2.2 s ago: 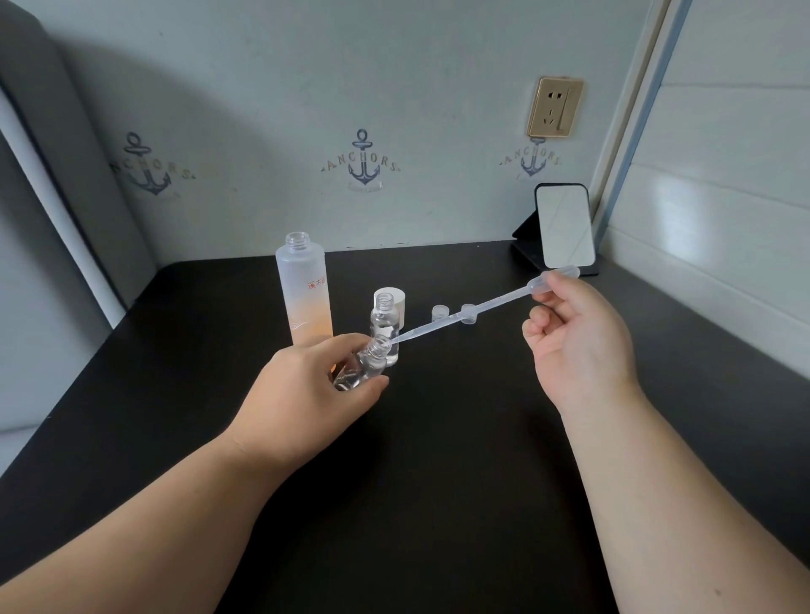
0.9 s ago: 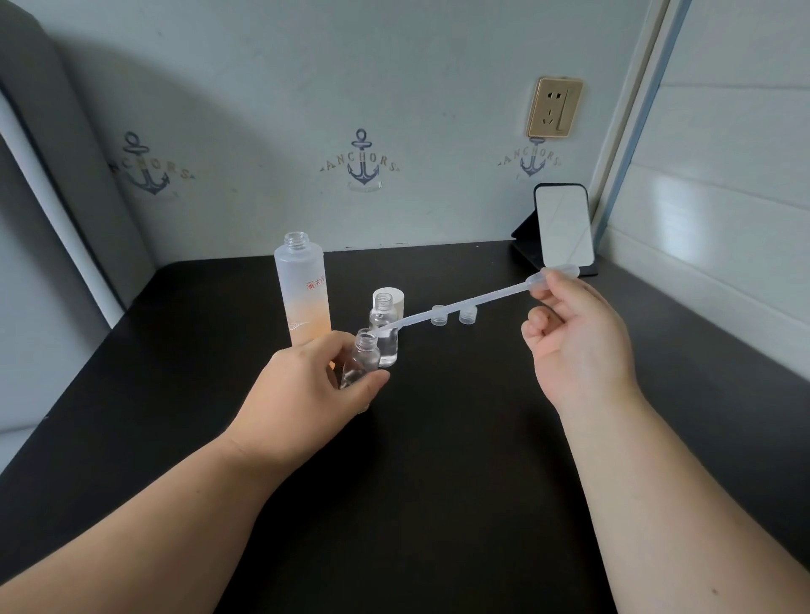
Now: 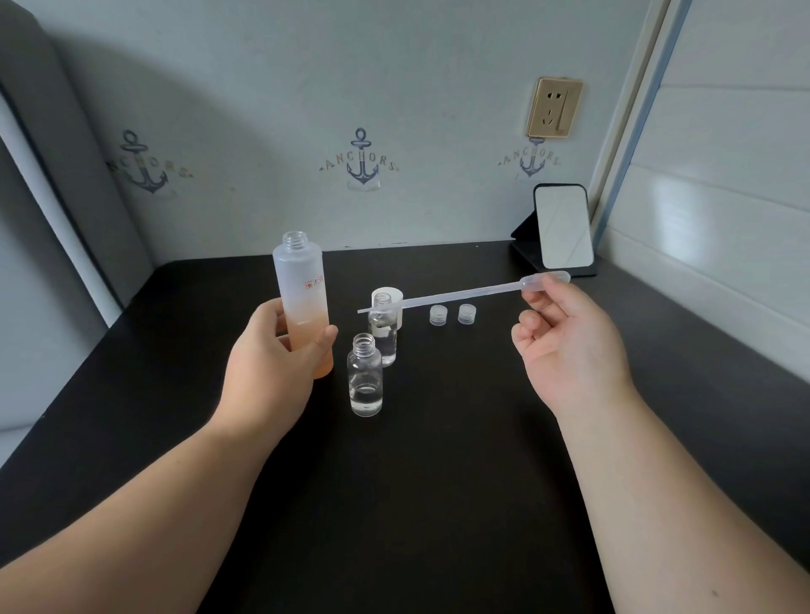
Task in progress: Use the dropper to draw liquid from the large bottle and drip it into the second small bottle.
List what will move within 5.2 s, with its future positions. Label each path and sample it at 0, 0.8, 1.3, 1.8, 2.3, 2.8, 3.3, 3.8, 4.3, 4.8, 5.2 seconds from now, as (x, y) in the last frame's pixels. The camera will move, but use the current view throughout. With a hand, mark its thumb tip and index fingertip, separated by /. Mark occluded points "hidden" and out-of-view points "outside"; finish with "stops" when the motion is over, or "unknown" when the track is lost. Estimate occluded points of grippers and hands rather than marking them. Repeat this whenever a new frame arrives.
clear plastic dropper: (464, 294) (478, 273) (471, 286) (426, 318) (424, 310) (459, 286) (483, 271) (468, 304) (472, 304) (477, 302) (481, 304)
large frosted orange bottle: (304, 304) (332, 313) (344, 322) (359, 333) (356, 332) (346, 320) (322, 302) (305, 304) stops
small clear bottle: (364, 377) (364, 377) (364, 377) (364, 377) (364, 377) (364, 377) (364, 377) (364, 377) (364, 377) (356, 363) (360, 368)
left hand: (329, 324)/(293, 297) (334, 343)/(328, 308) (334, 350)/(334, 312) (340, 357)/(344, 314) (340, 355)/(339, 312) (335, 348)/(328, 304) (330, 331)/(318, 307) (330, 325)/(293, 298) (348, 344)/(349, 343) (380, 383)/(374, 367) (380, 389)/(378, 355)
right hand: (531, 281)/(526, 283) (546, 273)/(539, 275) (533, 279)/(531, 278) (480, 298)/(471, 297) (477, 298)/(470, 294) (525, 278)/(514, 277) (555, 273)/(547, 275) (531, 279)/(528, 283) (534, 280)/(530, 283) (542, 279)/(539, 282) (539, 275)/(544, 283)

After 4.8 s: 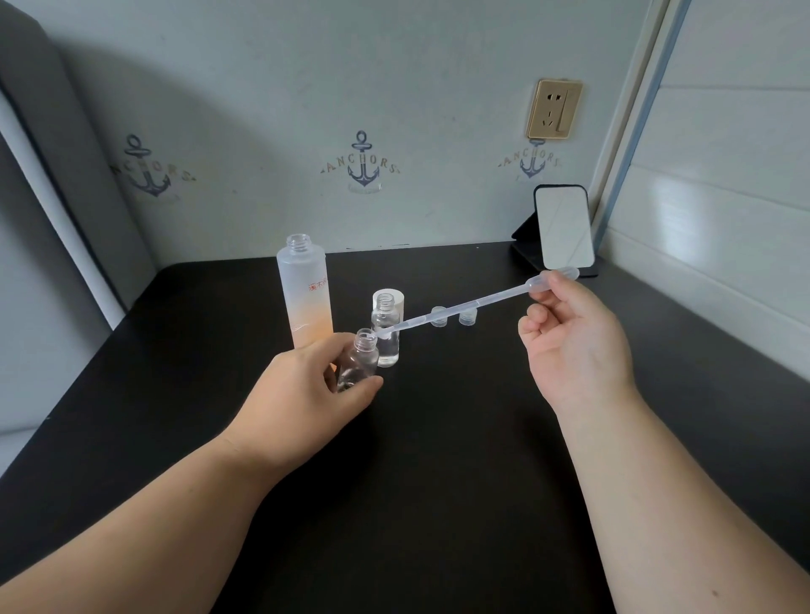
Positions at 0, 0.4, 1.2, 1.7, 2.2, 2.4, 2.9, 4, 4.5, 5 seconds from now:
clear plastic dropper: (477, 303) (481, 305) (473, 312) (482, 299) (470, 294) (461, 295) (469, 270) (463, 293) (421, 322) (415, 323)
large frosted orange bottle: (306, 305) (306, 305) (306, 305) (306, 305) (306, 305) (306, 305) (319, 305) (349, 327) (366, 336) (364, 335)
small clear bottle: (357, 365) (362, 369) (364, 370) (359, 365) (369, 379) stops
left hand: (381, 384)/(375, 368) (381, 389)/(379, 356) (381, 388)/(379, 354) (383, 385)/(368, 373) (316, 321)/(328, 320) (307, 317)/(271, 286) (335, 335)/(319, 306) (338, 359)/(335, 314) (345, 358)/(346, 315) (347, 361)/(345, 317)
right hand: (542, 280)/(539, 283) (539, 276)/(543, 284) (531, 279)/(530, 282) (548, 276)/(548, 282) (538, 278)/(533, 281) (531, 280)/(526, 284) (541, 272)/(531, 275) (526, 280)/(527, 279) (470, 306)/(468, 307) (462, 312)/(455, 310)

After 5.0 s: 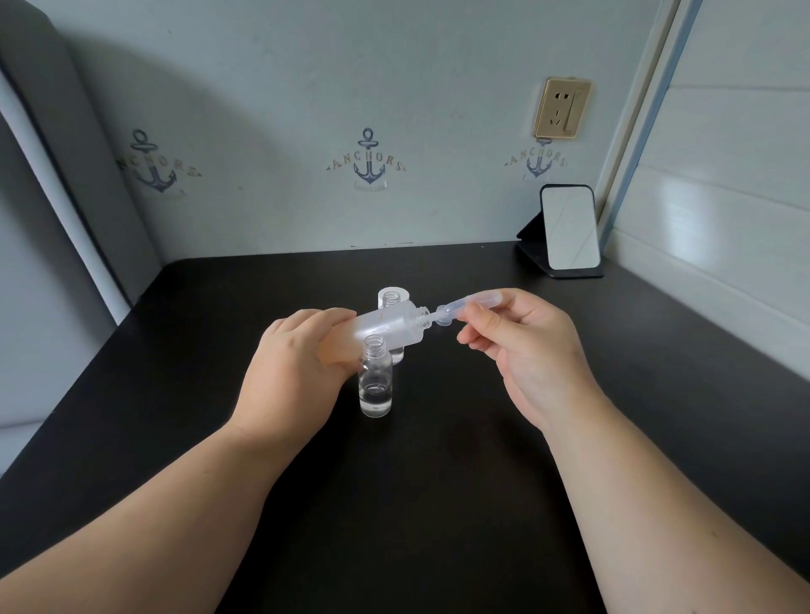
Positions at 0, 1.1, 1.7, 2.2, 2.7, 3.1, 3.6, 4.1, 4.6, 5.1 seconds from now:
clear plastic dropper: (421, 322) (490, 272) (479, 300) (485, 303) (486, 302) (491, 302) (487, 304) (485, 304) (484, 301) (478, 298)
large frosted orange bottle: (370, 333) (335, 305) (316, 303) stops
small clear bottle: (375, 377) (375, 377) (375, 377) (375, 377) (372, 373) (367, 363) (367, 362) (366, 361) (365, 360) (375, 374)
left hand: (352, 359)/(351, 315) (337, 336)/(327, 303) (341, 327)/(307, 298) (315, 329)/(323, 320) (395, 381)/(375, 367) (386, 376)/(379, 346) (387, 375)/(382, 342) (386, 376)/(379, 346) (385, 373)/(374, 346) (395, 365)/(377, 353)
right hand: (469, 311)/(462, 309) (561, 276)/(556, 276) (549, 279)/(546, 284) (549, 278)/(547, 286) (550, 278)/(551, 285) (552, 274)/(556, 282) (547, 275)/(550, 279) (543, 278)/(544, 276) (547, 278)/(546, 275) (550, 277)/(542, 281)

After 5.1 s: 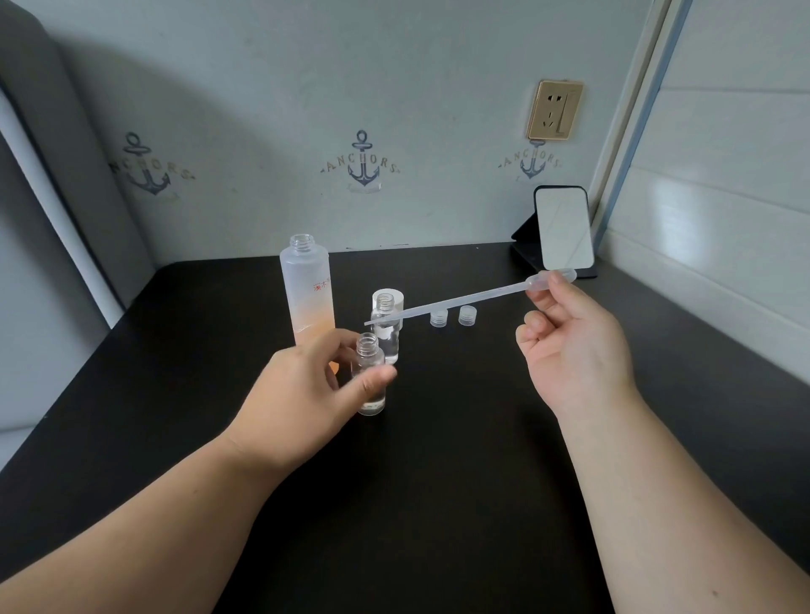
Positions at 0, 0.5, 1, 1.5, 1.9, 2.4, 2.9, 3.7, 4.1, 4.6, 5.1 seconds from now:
clear plastic dropper: (471, 299) (461, 300) (468, 280) (479, 275) (472, 288) (429, 312) (411, 318) (467, 283) (488, 272) (469, 301) (473, 304)
large frosted orange bottle: (309, 305) (309, 305) (328, 306) (332, 312) (344, 322) (358, 331) (360, 332) (341, 320) (322, 303) (310, 306) (311, 306)
left hand: (388, 367)/(370, 355) (337, 325)/(289, 284) (342, 337)/(326, 301) (337, 341)/(330, 299) (338, 351)/(329, 306) (343, 357)/(339, 309) (344, 357)/(340, 312) (336, 349)/(322, 304) (332, 331)/(320, 299) (335, 328)/(301, 298) (332, 338)/(339, 338)
right hand: (543, 278)/(534, 282) (530, 281)/(526, 282) (543, 273)/(533, 276) (550, 274)/(541, 276) (535, 279)/(537, 277) (478, 301)/(478, 298) (454, 316)/(448, 311) (535, 282)/(527, 280) (557, 276)/(552, 275) (538, 282)/(534, 282) (535, 282)/(535, 284)

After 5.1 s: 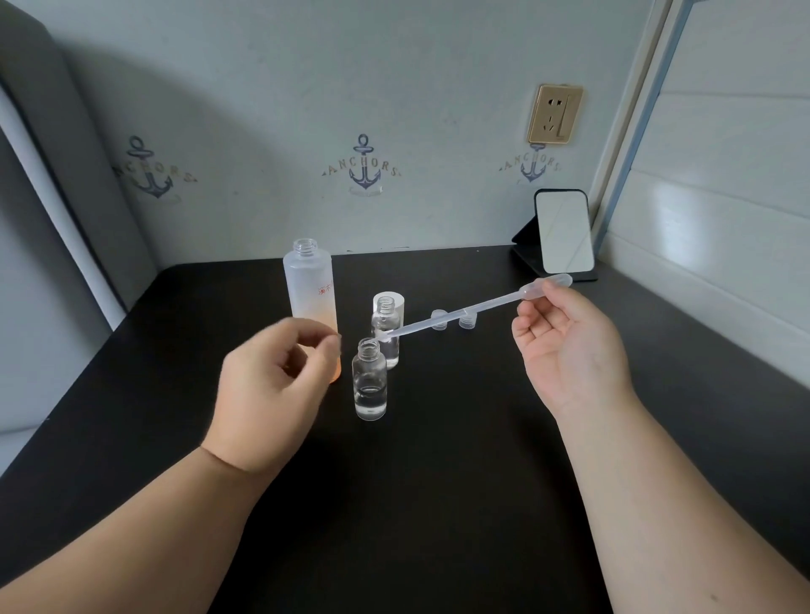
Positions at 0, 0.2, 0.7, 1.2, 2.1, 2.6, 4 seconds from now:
clear plastic dropper: (473, 308) (475, 308) (482, 308) (477, 311) (479, 307) (475, 301) (470, 274)
large frosted orange bottle: (313, 310) (313, 310) (313, 310) (313, 310) (313, 310) (313, 310) (331, 311)
left hand: (333, 341)/(340, 341) (384, 373)/(374, 356) (378, 387)/(377, 359) (380, 387)/(378, 356) (383, 385)/(379, 359) (393, 393)/(370, 386) (340, 338)/(335, 316)

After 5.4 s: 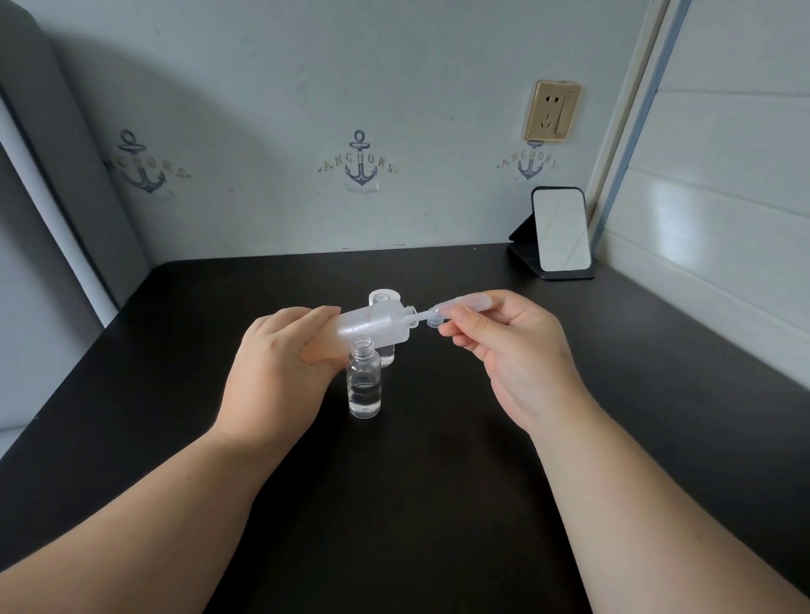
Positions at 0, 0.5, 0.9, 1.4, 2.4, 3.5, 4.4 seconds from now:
clear plastic dropper: (411, 319) (427, 307) (459, 286) (482, 271) (474, 306) stops
large frosted orange bottle: (356, 332) (349, 329) (337, 320) (318, 302) (305, 309) stops
left hand: (337, 354)/(333, 310) (337, 350)/(328, 307) (328, 346)/(314, 301) (331, 330)/(313, 306) (305, 331)/(306, 320) (378, 388)/(375, 361) (378, 384)/(373, 363)
right hand: (454, 313)/(449, 309) (479, 298)/(473, 297) (527, 280)/(523, 279) (555, 276)/(549, 276) (539, 281)/(537, 287) (539, 275)/(544, 283) (535, 282)/(540, 279)

